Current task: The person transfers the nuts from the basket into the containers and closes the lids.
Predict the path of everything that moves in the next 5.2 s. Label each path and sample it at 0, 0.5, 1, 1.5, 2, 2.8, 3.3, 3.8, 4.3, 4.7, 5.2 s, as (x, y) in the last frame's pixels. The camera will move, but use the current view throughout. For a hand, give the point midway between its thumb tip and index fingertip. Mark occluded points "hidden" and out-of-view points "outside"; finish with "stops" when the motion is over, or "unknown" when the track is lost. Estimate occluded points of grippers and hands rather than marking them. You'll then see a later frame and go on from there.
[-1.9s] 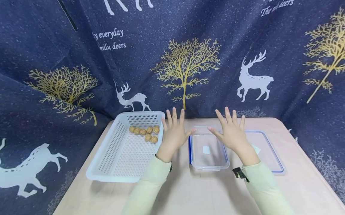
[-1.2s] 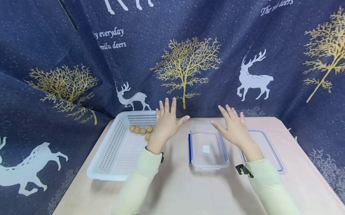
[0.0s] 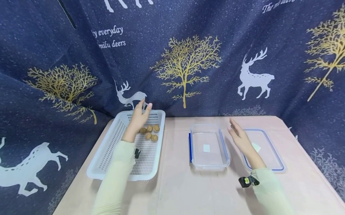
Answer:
brown walnut: (132, 128) (132, 128) (132, 128) (132, 128) (132, 128) (132, 127) (131, 125) (132, 121) (135, 116) (143, 112) (152, 107)
left hand: (147, 101) (139, 107) (130, 115) (129, 118) (130, 122) (132, 126) (130, 124) (129, 120) (135, 114) (141, 110) (150, 105)
right hand: (230, 122) (229, 128) (227, 134) (224, 137) stops

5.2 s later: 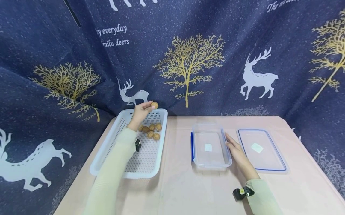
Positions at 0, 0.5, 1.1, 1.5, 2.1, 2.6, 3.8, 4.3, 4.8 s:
brown walnut: (155, 105) (166, 99) (189, 98) (200, 105) (212, 125) (217, 139) (223, 160) stops
left hand: (152, 104) (165, 98) (187, 97) (199, 103) (211, 124) (216, 139) (223, 156) (221, 150) (217, 138)

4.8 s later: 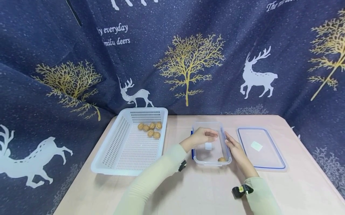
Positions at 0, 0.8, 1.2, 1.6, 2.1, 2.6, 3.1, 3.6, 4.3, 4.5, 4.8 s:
left hand: (217, 137) (203, 117) (189, 109) (174, 106) (158, 107) (152, 118) (150, 125) (149, 131) (150, 132) (149, 131) (149, 127)

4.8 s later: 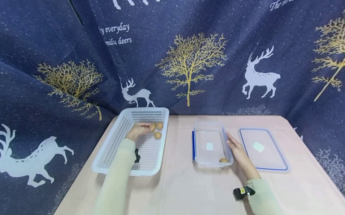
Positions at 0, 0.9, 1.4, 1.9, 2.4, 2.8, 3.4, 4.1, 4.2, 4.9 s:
brown walnut: (153, 127) (153, 124) (157, 118) (166, 115) (188, 116) (202, 124) (212, 133) (219, 144) (220, 145) (222, 150)
left hand: (151, 127) (151, 123) (155, 118) (165, 114) (186, 116) (201, 123) (211, 133) (218, 144) (220, 145) (222, 149)

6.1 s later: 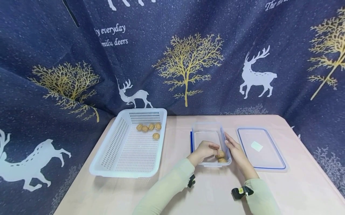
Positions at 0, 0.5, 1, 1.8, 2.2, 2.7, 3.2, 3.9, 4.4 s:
left hand: (219, 151) (217, 143) (207, 126) (171, 111) (157, 115) (153, 125) (153, 134) (154, 136) (155, 136)

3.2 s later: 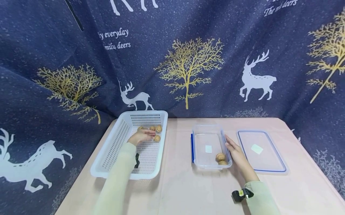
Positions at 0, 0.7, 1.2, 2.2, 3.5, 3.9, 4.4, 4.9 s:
brown walnut: (157, 139) (158, 138) (157, 137) (156, 136) (158, 120) (166, 113) (182, 110) (198, 115)
left hand: (154, 136) (155, 138) (156, 138) (154, 135) (155, 120) (163, 113) (179, 109) (195, 115)

